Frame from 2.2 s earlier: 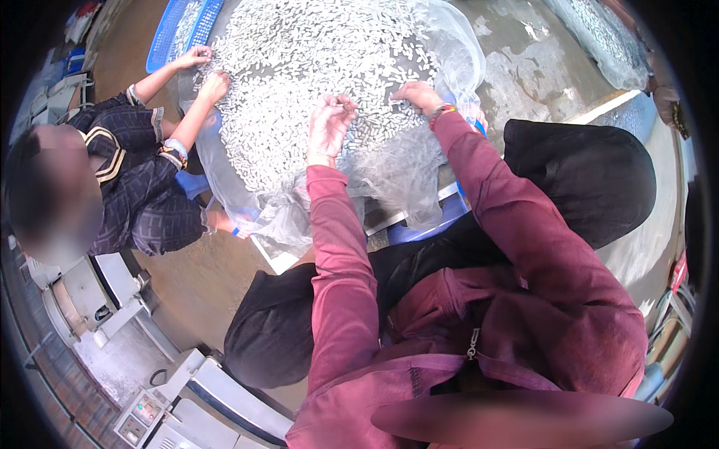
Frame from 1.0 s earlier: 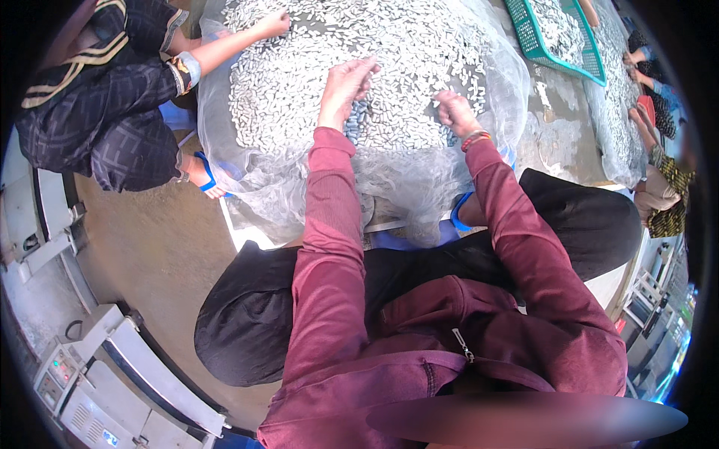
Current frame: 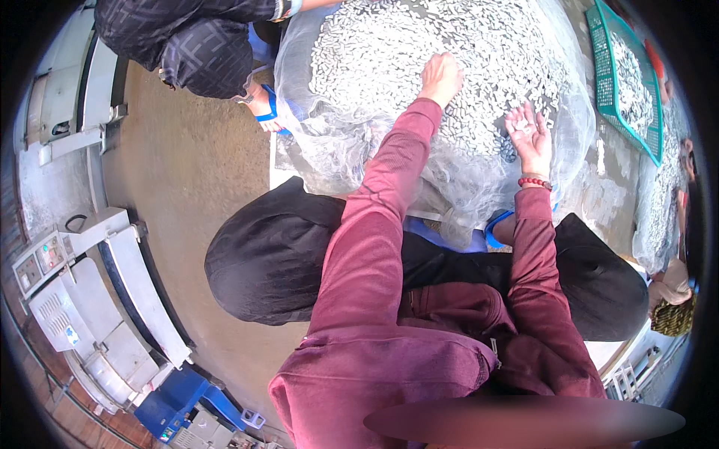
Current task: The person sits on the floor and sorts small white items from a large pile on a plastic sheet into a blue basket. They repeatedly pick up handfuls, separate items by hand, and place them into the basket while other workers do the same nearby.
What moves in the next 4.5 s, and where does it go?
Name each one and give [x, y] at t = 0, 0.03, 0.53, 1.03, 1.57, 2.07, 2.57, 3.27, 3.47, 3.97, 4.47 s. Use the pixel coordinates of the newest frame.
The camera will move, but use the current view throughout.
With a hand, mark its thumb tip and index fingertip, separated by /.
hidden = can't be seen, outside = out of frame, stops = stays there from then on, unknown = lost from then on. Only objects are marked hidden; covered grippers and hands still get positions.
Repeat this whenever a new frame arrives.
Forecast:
left hand: [459, 73]/[455, 67] [465, 72]/[462, 65] [485, 94]/[489, 78] [465, 143]/[488, 129] [449, 129]/[459, 105] [435, 79]/[439, 59] [452, 61]/[453, 47] [476, 135]/[484, 120] [453, 110]/[460, 91] [512, 118]/[504, 106] [505, 104]/[501, 99]
right hand: [537, 113]/[524, 103] [535, 112]/[519, 101] [580, 100]/[576, 98] [649, 118]/[645, 115] [552, 107]/[550, 97] [506, 57]/[496, 53] [520, 79]/[510, 76] [512, 121]/[498, 120] [537, 145]/[528, 144] [503, 128]/[496, 126] [512, 125]/[501, 117]

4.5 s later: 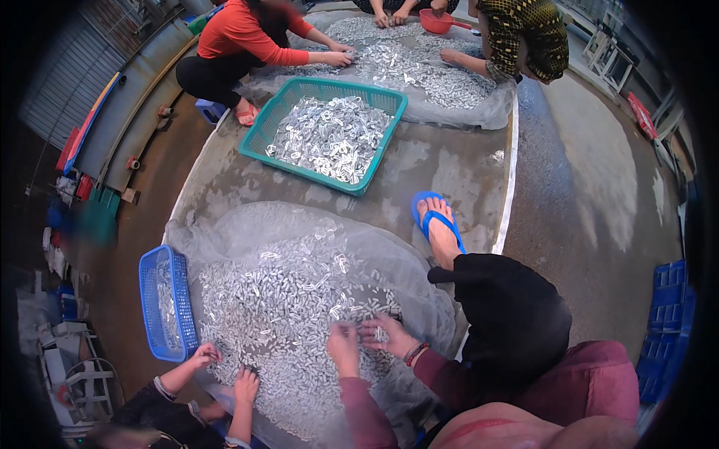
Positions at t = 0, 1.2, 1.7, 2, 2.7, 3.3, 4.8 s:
handful of small white pieces: [380, 335] [386, 313] [399, 301] [395, 308] [370, 321] [376, 318] hidden
left hand: [352, 326]/[348, 326] [377, 346]/[376, 331] [374, 343]/[368, 341] [361, 339]/[354, 341] [337, 318]/[331, 313] [356, 332]/[351, 327] [361, 347]/[353, 344]
right hand: [373, 317]/[366, 321] [388, 287]/[384, 303] [402, 275]/[397, 291] [396, 284]/[391, 297] [372, 298]/[356, 310] [376, 300]/[364, 304] [376, 298]/[377, 307]

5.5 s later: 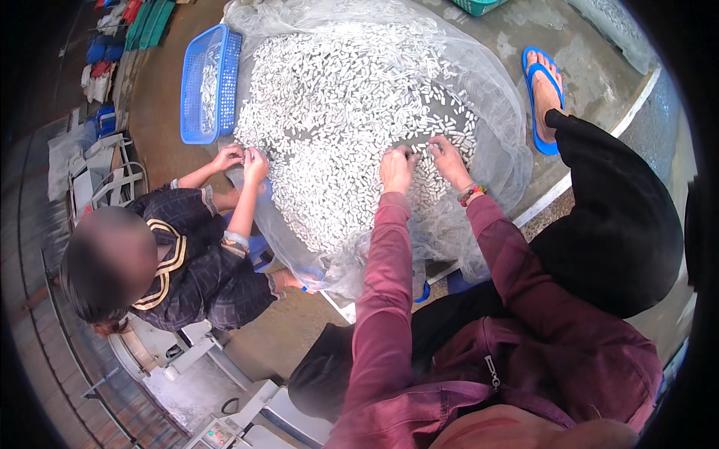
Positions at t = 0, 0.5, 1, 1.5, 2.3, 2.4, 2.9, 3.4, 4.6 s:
handful of small white pieces: hidden [441, 162] [444, 135] [470, 122] [472, 126] [473, 124] [474, 119] [464, 123] [439, 8]
left hand: [416, 155]/[409, 155] [354, 151]/[357, 151] [346, 164]/[344, 161] [382, 160]/[380, 154] [354, 167]/[364, 170] [354, 163]/[362, 169] [401, 155]/[392, 156] [349, 150]/[352, 145] [359, 146]/[340, 126]
right hand: [431, 144]/[431, 138] [426, 144]/[427, 146] [437, 113]/[431, 125] [472, 96]/[467, 102] [472, 102]/[472, 108] [475, 99]/[473, 106] [477, 94]/[475, 102] [462, 96]/[460, 114] [474, 9]/[436, 1]

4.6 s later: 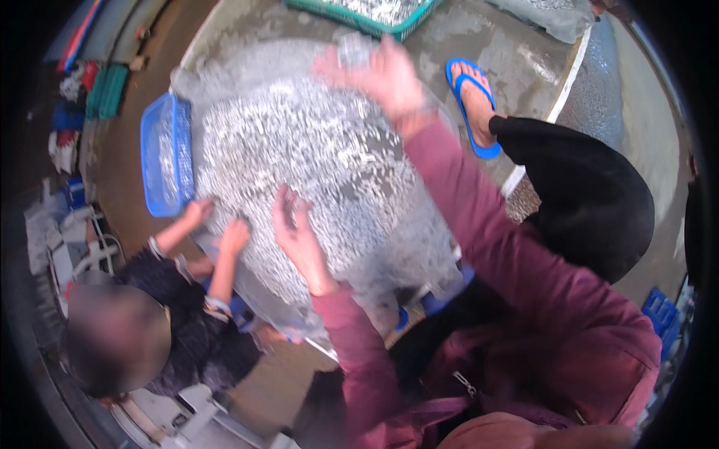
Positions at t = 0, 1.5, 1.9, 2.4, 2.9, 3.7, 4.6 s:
left hand: [304, 201]/[283, 185] [360, 194]/[344, 178] [337, 217]/[330, 218] [337, 225]/[324, 224] [353, 219]/[345, 214] [345, 214]/[337, 213] [350, 215]/[348, 216]
right hand: [385, 43]/[350, 44] [361, 192]/[357, 167] [351, 179]/[354, 165] [352, 185]/[348, 185] [349, 168]/[341, 175] [358, 168]/[347, 179] [374, 169]/[373, 173]

